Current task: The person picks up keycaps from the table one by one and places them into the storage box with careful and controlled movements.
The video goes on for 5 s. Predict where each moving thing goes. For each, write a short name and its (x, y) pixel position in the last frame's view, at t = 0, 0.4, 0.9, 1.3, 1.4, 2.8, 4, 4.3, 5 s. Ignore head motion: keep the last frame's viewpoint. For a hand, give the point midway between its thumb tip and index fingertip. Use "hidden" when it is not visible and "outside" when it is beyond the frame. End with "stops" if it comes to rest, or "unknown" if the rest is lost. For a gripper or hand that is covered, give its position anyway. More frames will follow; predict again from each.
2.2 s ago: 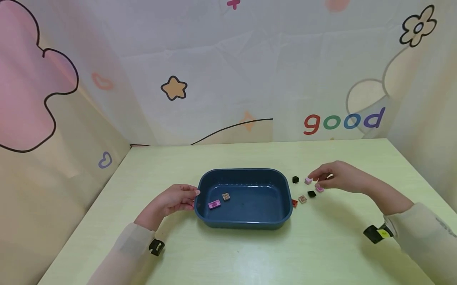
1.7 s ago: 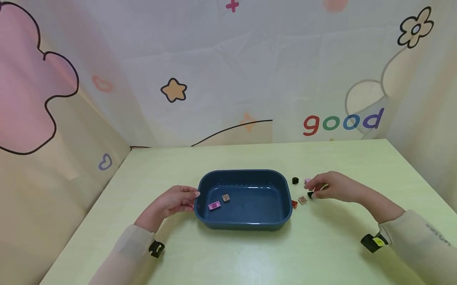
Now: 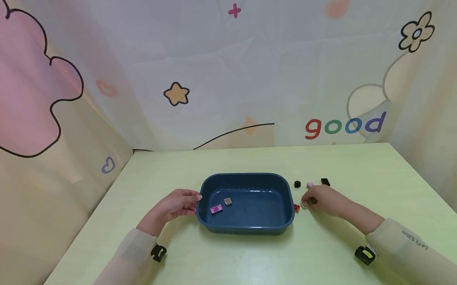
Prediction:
beige square keycap: (305, 204) (305, 203) (308, 195) (311, 190) (311, 190) (281, 167) (238, 181) (232, 187) (230, 202)
right hand: (302, 201) (302, 199) (305, 194) (307, 188) (307, 187) (280, 167) (240, 179) (235, 184) (233, 198)

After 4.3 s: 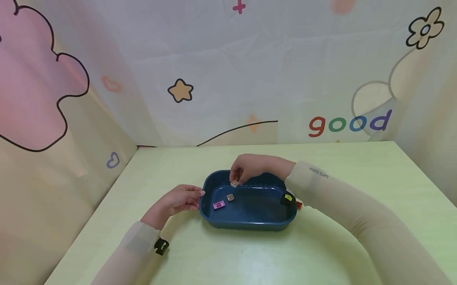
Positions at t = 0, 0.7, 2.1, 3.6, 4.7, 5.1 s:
beige square keycap: (235, 184) (233, 199) (234, 205) stops
right hand: (238, 180) (236, 195) (236, 199) (248, 174) (296, 180) (299, 193)

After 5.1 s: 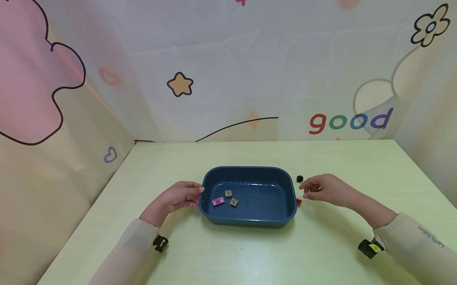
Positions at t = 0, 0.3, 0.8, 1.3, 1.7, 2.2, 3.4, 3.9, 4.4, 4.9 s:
red keycap: (298, 202) (298, 202) (299, 201) (299, 202) (305, 197) (313, 186) (267, 167) (249, 176) (240, 182) (237, 187)
right hand: (299, 190) (297, 199) (295, 200) (295, 200) (301, 196) (309, 186) (267, 168) (251, 175) (243, 181) (239, 185)

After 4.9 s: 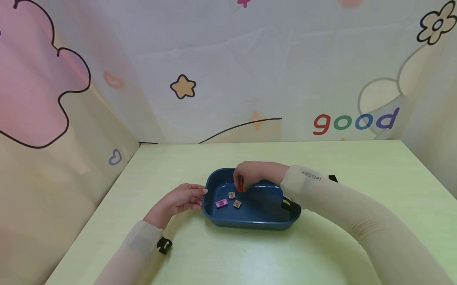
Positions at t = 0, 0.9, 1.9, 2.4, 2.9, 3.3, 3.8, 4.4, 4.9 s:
right hand: (243, 187) (245, 193) (245, 191) (246, 189) (252, 177) (263, 165) (294, 166) (316, 183) (318, 189)

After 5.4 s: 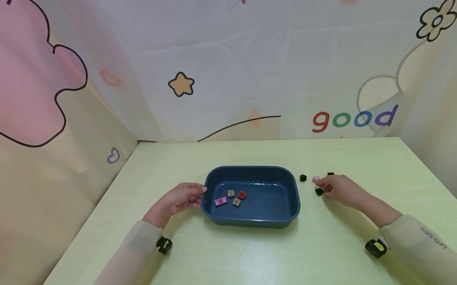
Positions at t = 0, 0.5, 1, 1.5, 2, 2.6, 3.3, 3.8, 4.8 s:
black keycap: (319, 192) (319, 192) (319, 191) (319, 180) (314, 160) (304, 150) (275, 146) (244, 161) (225, 178)
right hand: (315, 187) (315, 188) (316, 189) (317, 179) (312, 161) (302, 152) (275, 148) (246, 161) (227, 177)

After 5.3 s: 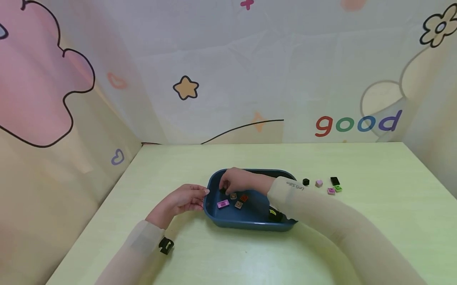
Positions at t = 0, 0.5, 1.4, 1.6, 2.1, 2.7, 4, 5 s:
right hand: (226, 188) (225, 190) (225, 192) (224, 191) (227, 184) (249, 164) (331, 169) (338, 178)

